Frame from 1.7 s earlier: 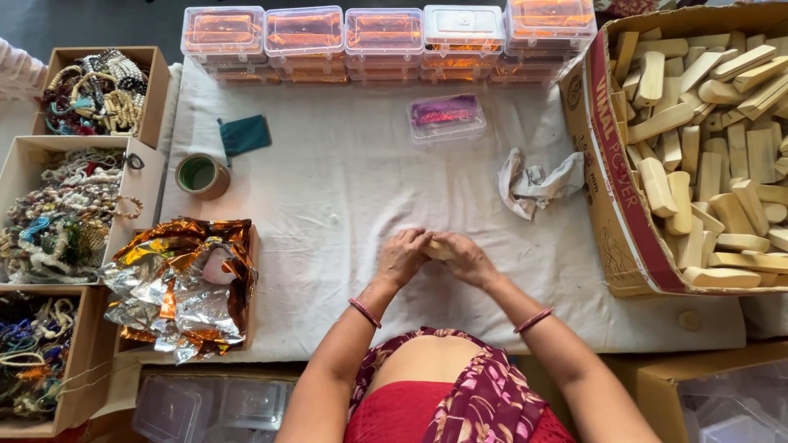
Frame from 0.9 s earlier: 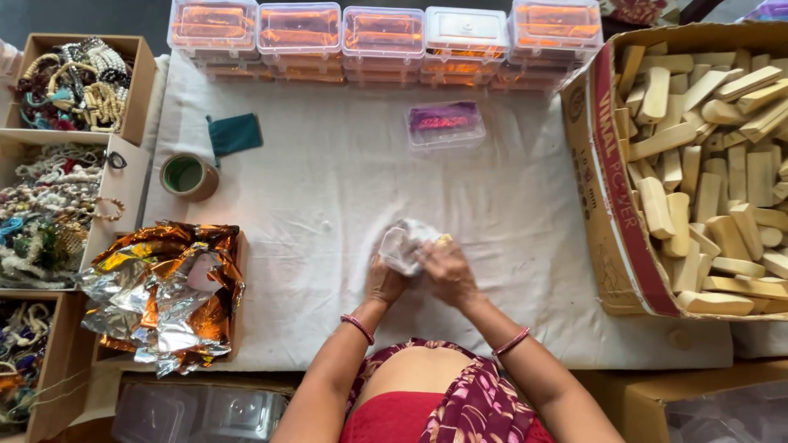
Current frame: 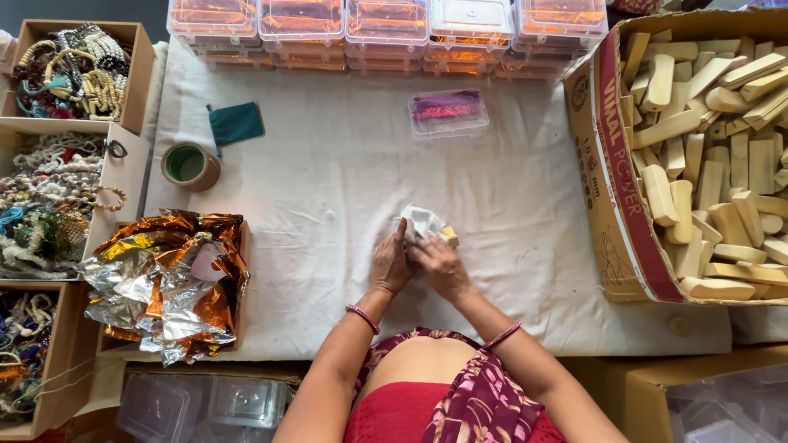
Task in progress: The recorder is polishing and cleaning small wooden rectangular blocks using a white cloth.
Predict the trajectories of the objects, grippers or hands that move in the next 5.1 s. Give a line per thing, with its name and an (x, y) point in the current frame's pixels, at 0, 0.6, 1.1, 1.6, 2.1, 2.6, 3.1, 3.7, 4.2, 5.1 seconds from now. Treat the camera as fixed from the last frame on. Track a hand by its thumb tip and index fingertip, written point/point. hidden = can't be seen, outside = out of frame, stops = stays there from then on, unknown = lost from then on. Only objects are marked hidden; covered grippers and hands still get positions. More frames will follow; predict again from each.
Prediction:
pale wooden block: (446, 236) (426, 244) (424, 245) (425, 243) (430, 242) (424, 241) (428, 238) (426, 239) (424, 240) (429, 231)
white cloth: (422, 223) (456, 213) (453, 216) (445, 220) (447, 214) (444, 220) (450, 207) (423, 230) (445, 209) (464, 201)
left hand: (419, 256)/(402, 218) (424, 260)/(402, 217) (423, 261)/(401, 217) (424, 259)/(409, 218) (427, 260)/(407, 215) (430, 252)/(419, 221) (414, 232)/(427, 250) (412, 233)/(428, 246) (410, 235)/(427, 251) (425, 247)/(416, 236)
right hand: (428, 255)/(417, 243) (442, 244)/(442, 235) (436, 247)/(438, 242) (439, 251)/(439, 248) (444, 241)/(437, 230) (442, 244)/(435, 230) (446, 239)/(435, 221) (429, 251)/(419, 238) (437, 238)/(430, 224) (463, 216)/(456, 205)

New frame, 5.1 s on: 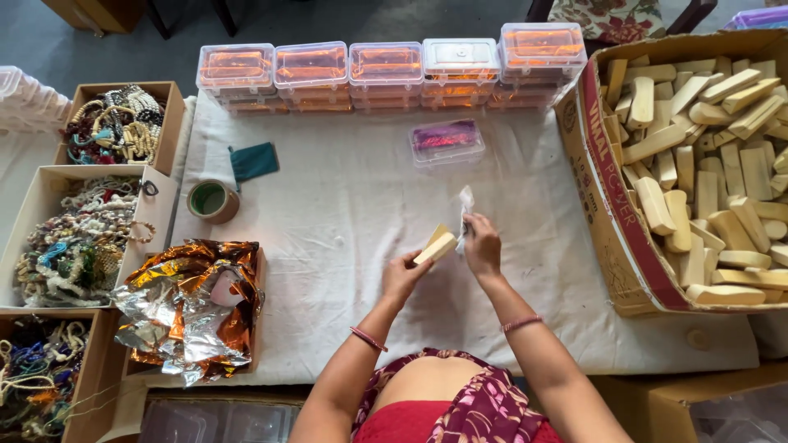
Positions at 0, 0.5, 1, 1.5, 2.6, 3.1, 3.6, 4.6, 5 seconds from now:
pale wooden block: (435, 247) (447, 237) (430, 253) hidden (430, 247) (429, 250) (429, 253) (423, 258) (422, 258)
white cloth: (464, 215) (428, 240) (454, 219) (440, 236) (460, 223) (433, 231) (459, 227) (442, 231) (430, 229)
left hand: (431, 262)/(422, 252) (426, 268)/(409, 235) (426, 275)/(408, 235) (422, 273)/(409, 236) (426, 269)/(411, 231) (423, 271)/(409, 232) (427, 272)/(409, 236) (423, 270)/(408, 232) (417, 250)/(424, 267)
right hand: (466, 231)/(459, 221) (436, 258)/(425, 248) (444, 247)/(437, 235) (436, 261)/(428, 248) (444, 253)/(442, 238) (427, 267)/(423, 248) (442, 256)/(441, 238) (441, 261)/(434, 245) (438, 259)/(430, 245)

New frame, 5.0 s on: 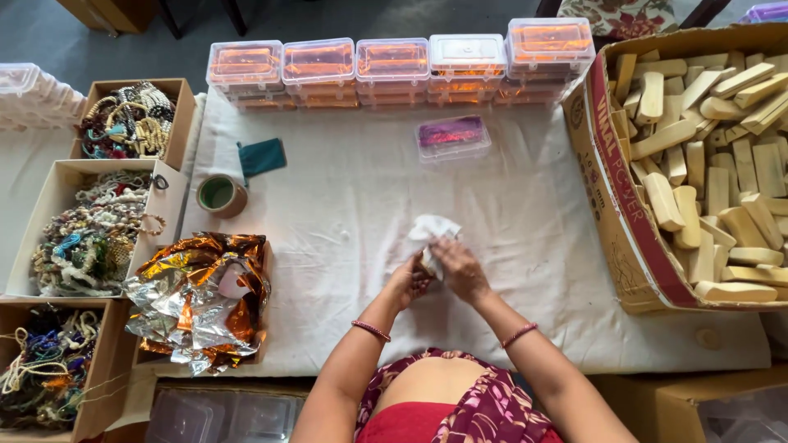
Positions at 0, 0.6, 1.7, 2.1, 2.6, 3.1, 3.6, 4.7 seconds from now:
pale wooden block: (427, 261) hidden (459, 243) (440, 261) (430, 265) hidden hidden (433, 263)
white cloth: (435, 231) (428, 243) (438, 244) (450, 231) (462, 227) (447, 231) (447, 228) (461, 218)
left hand: (422, 252)/(429, 270) (414, 256)/(427, 269) (434, 278)/(418, 236) (440, 273)/(438, 236) (420, 251)/(436, 257) (432, 246)/(441, 244) (428, 241)/(440, 237) (425, 242)/(439, 239)
right hand: (442, 261)/(434, 247) (433, 270)/(428, 257) (444, 267)/(434, 253) (455, 269)/(444, 247) (465, 259)/(453, 239) (459, 262)/(449, 244) (442, 269)/(436, 247) (442, 252)/(441, 236)

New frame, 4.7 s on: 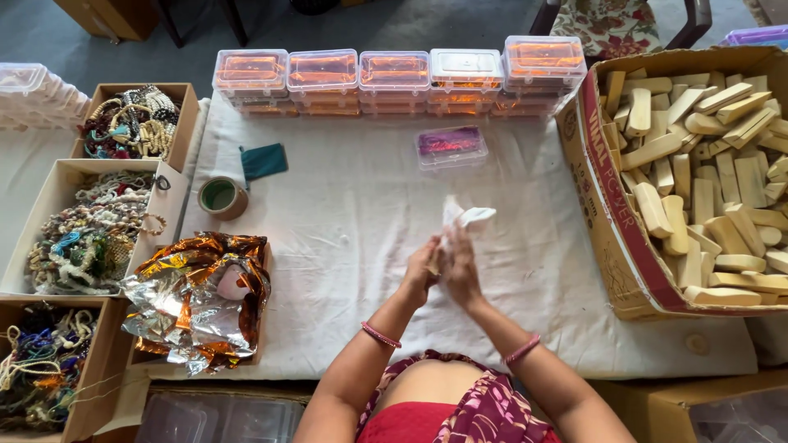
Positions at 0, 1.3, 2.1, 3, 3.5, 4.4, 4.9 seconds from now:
pale wooden block: (435, 261) (457, 229) (450, 264) (466, 277) (477, 285) (477, 285) (440, 254)
white cloth: (463, 217) (430, 223) (464, 229) (441, 225) (467, 239) (438, 230) (457, 216)
left hand: (427, 240)/(441, 238) (409, 227)/(444, 229) (449, 247)/(455, 246) (432, 226)/(434, 220) (439, 272)/(439, 249) (411, 228)/(449, 223) (439, 240)/(439, 228)
right hand: (444, 249)/(443, 234) (429, 267)/(430, 243) (467, 228)/(466, 229) (442, 255)/(444, 235) (468, 247)/(467, 232) (431, 260)/(427, 235) (456, 246)/(456, 228)

